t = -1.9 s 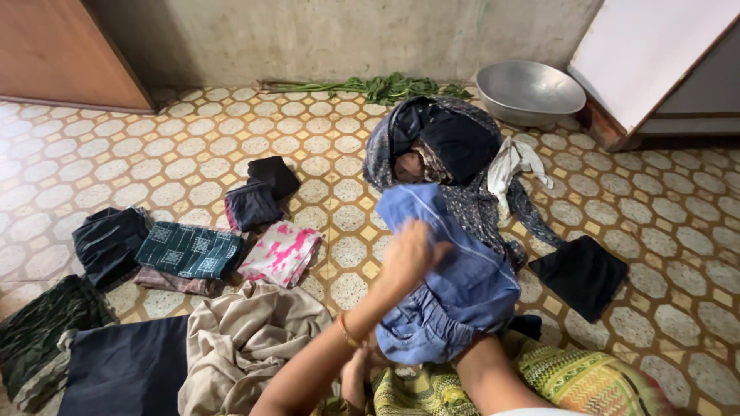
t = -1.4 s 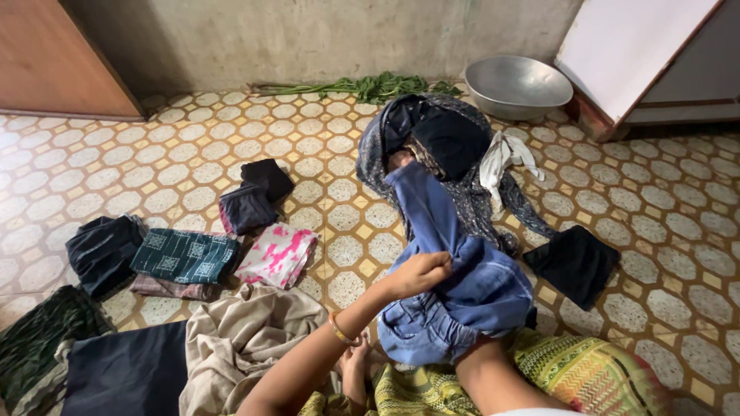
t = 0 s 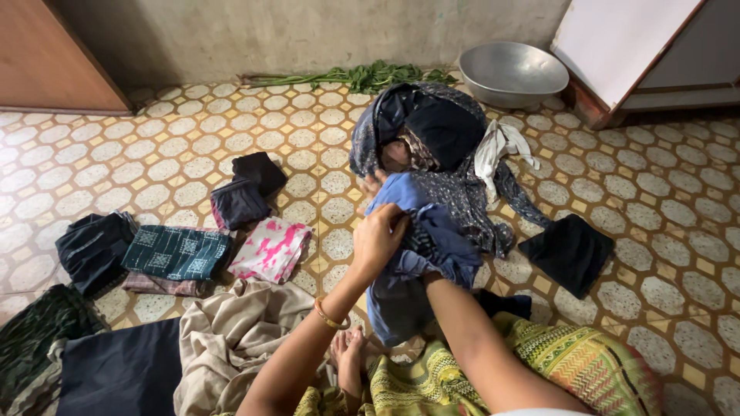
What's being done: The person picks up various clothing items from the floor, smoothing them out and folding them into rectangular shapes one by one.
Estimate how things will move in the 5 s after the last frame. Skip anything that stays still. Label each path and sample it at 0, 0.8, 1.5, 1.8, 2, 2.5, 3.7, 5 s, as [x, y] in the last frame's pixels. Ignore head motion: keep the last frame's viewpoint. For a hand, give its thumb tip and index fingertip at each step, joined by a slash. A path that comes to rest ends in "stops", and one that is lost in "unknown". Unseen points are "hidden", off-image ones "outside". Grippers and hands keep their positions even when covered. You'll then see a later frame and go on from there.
blue denim pants: [419, 254] [410, 289] [387, 241] [369, 265] [369, 279] [304, 223] [349, 221] [336, 265]
left hand: [406, 219]/[400, 216] [447, 265]/[438, 263] [322, 183]/[324, 197] [304, 190]/[306, 203] [299, 189]/[293, 200] [113, 198]/[135, 219] [306, 211]/[288, 189] [348, 190]/[324, 181]
right hand: [426, 151]/[400, 139] [397, 228]/[380, 218] [354, 192]/[341, 178] [360, 251]/[347, 240] [373, 288]/[357, 282] [506, 131]/[500, 137] [378, 159]/[388, 142] [375, 214]/[367, 181]

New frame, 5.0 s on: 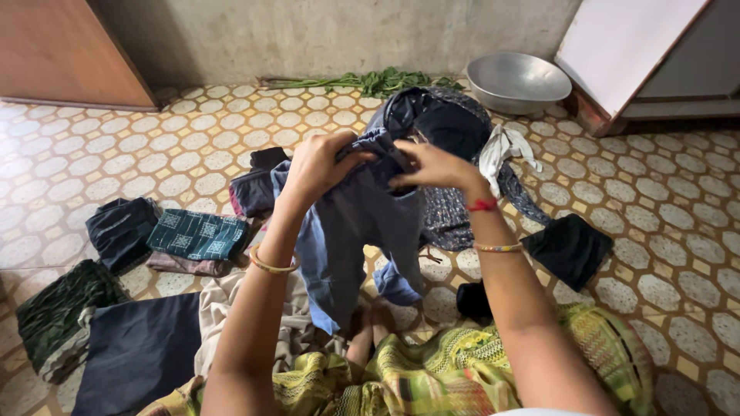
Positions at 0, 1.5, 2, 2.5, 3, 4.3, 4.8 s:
blue denim pants: [356, 225] [352, 223] [366, 216] [377, 208] [380, 202] [376, 180] [378, 185]
left hand: [372, 157]/[351, 149] [373, 157]/[355, 147] [308, 168]/[300, 142] [338, 201]/[335, 167] [342, 176]/[334, 163] [332, 110]/[307, 100] [380, 133]/[336, 73]
right hand: [392, 185]/[386, 157] [363, 174]/[359, 144] [387, 152]/[381, 138] [406, 136]/[403, 123] [417, 129]/[415, 117] [397, 106]/[419, 96] [367, 141]/[400, 71]

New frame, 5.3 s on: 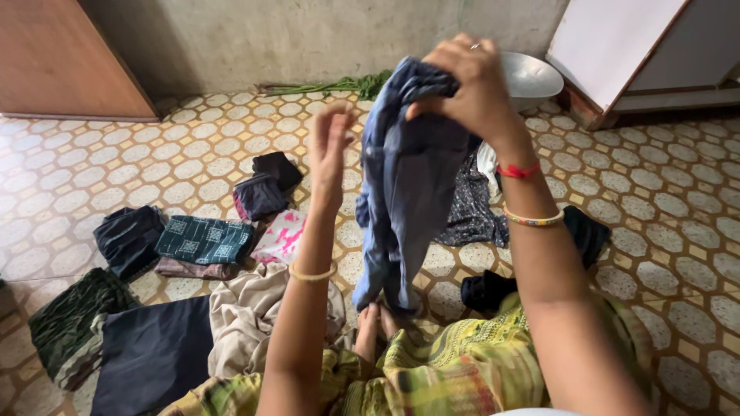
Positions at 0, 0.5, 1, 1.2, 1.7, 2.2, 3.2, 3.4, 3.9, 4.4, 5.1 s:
blue denim pants: [407, 179] [426, 168] [452, 162] [458, 162] [446, 155] [466, 158] [460, 181] [454, 180] [443, 178] [438, 177] [417, 149]
left hand: [350, 122]/[346, 113] [378, 175]/[374, 166] [405, 188]/[402, 189] [430, 203]/[426, 186] [374, 176]/[376, 179] [424, 190]/[397, 170] [441, 220]/[416, 174] [424, 209]/[403, 173] [415, 211]/[400, 180] [401, 217]/[379, 189] [314, 202]/[305, 201]
right hand: [404, 120]/[423, 73] [448, 101]/[483, 66] [477, 82]/[520, 66] [474, 83]/[515, 60] [521, 72]/[565, 58] [494, 80]/[537, 54] [479, 117]/[504, 82] [480, 116]/[505, 82] [474, 111]/[501, 76] [469, 105]/[503, 73] [518, 78]/[533, 78]

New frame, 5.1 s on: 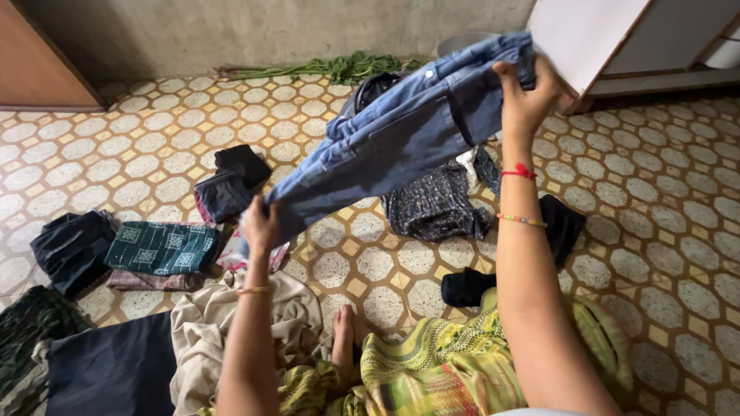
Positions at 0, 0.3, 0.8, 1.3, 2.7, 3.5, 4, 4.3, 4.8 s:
blue denim pants: [387, 144] [349, 200] [351, 241] [373, 231] [367, 221] [366, 225] [364, 235] [354, 239] [356, 237]
left hand: [277, 203]/[267, 202] [270, 200]/[249, 207] [252, 247]/[238, 255] [287, 209]/[284, 219] [264, 243]/[252, 248] [254, 250]/[238, 254] [233, 231]/[250, 247] [256, 237]/[249, 254] [259, 228]/[242, 241]
right hand: [496, 67]/[511, 65] [464, 136]/[483, 155] [428, 187]/[443, 191] [319, 244]/[327, 205] [388, 166]/[374, 163] [347, 178]/[344, 176] [294, 234]/[296, 233] [397, 198]/[404, 201] [434, 217]/[457, 221]

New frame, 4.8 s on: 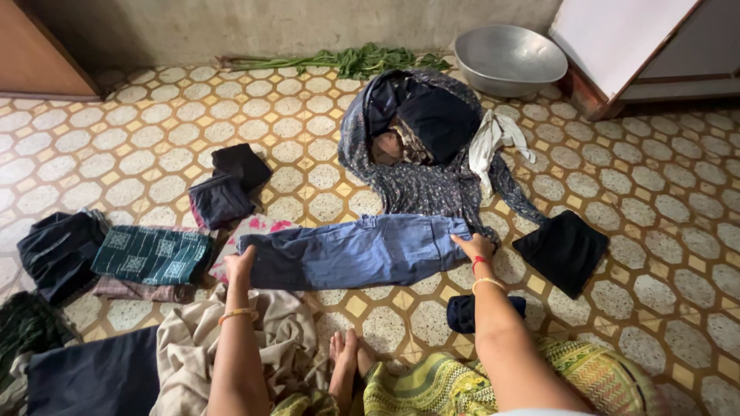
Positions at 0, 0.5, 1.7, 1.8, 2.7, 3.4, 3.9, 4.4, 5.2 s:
blue denim pants: [361, 252] [349, 248] [396, 252] [398, 254] [396, 255] [366, 247] [401, 246] stops
left hand: [257, 241]/[239, 253] [235, 231]/[228, 231] [359, 243]/[354, 238] [350, 254]/[347, 242] [320, 248]/[312, 261] [302, 224]/[288, 224] [426, 283]/[416, 257] [381, 238]/[386, 228] [404, 258]/[400, 241]
right hand: [446, 233]/[471, 238] [458, 220]/[464, 223] [380, 243]/[370, 248] [367, 253]/[363, 250] [371, 241]/[383, 239] [336, 247]/[337, 251] [435, 225]/[416, 237] [409, 214]/[419, 202] [396, 212]/[399, 218]

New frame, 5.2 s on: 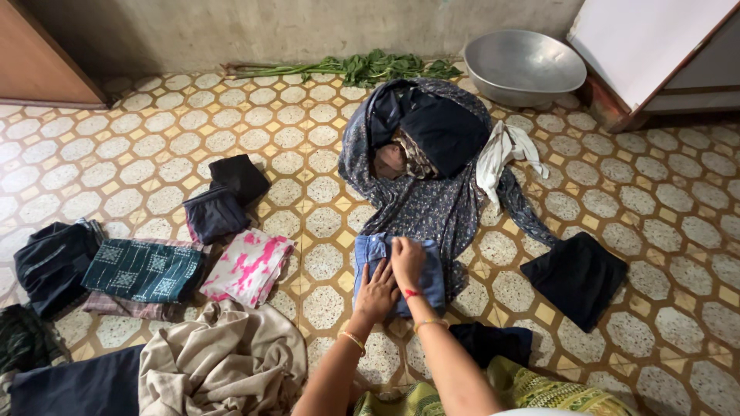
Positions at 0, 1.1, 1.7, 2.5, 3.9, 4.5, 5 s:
blue denim pants: [399, 273] [399, 281] [355, 243] [499, 205] [585, 272] stops
dark floral cloth bundle of clothes: [416, 154] [416, 154] [416, 154] [416, 154] [415, 164] [409, 181] [392, 233]
left hand: [399, 288]/[397, 268] [370, 272]/[352, 275] [329, 242]/[348, 232] [383, 218]/[391, 220] [306, 236]/[347, 230] [323, 245]/[335, 254] [314, 232]/[305, 229]
right hand: [394, 236]/[397, 242] [427, 248]/[441, 252] [398, 229]/[393, 227] [538, 204]/[539, 202] [405, 260]/[401, 244] [353, 274]/[351, 284] [327, 276]/[331, 266]

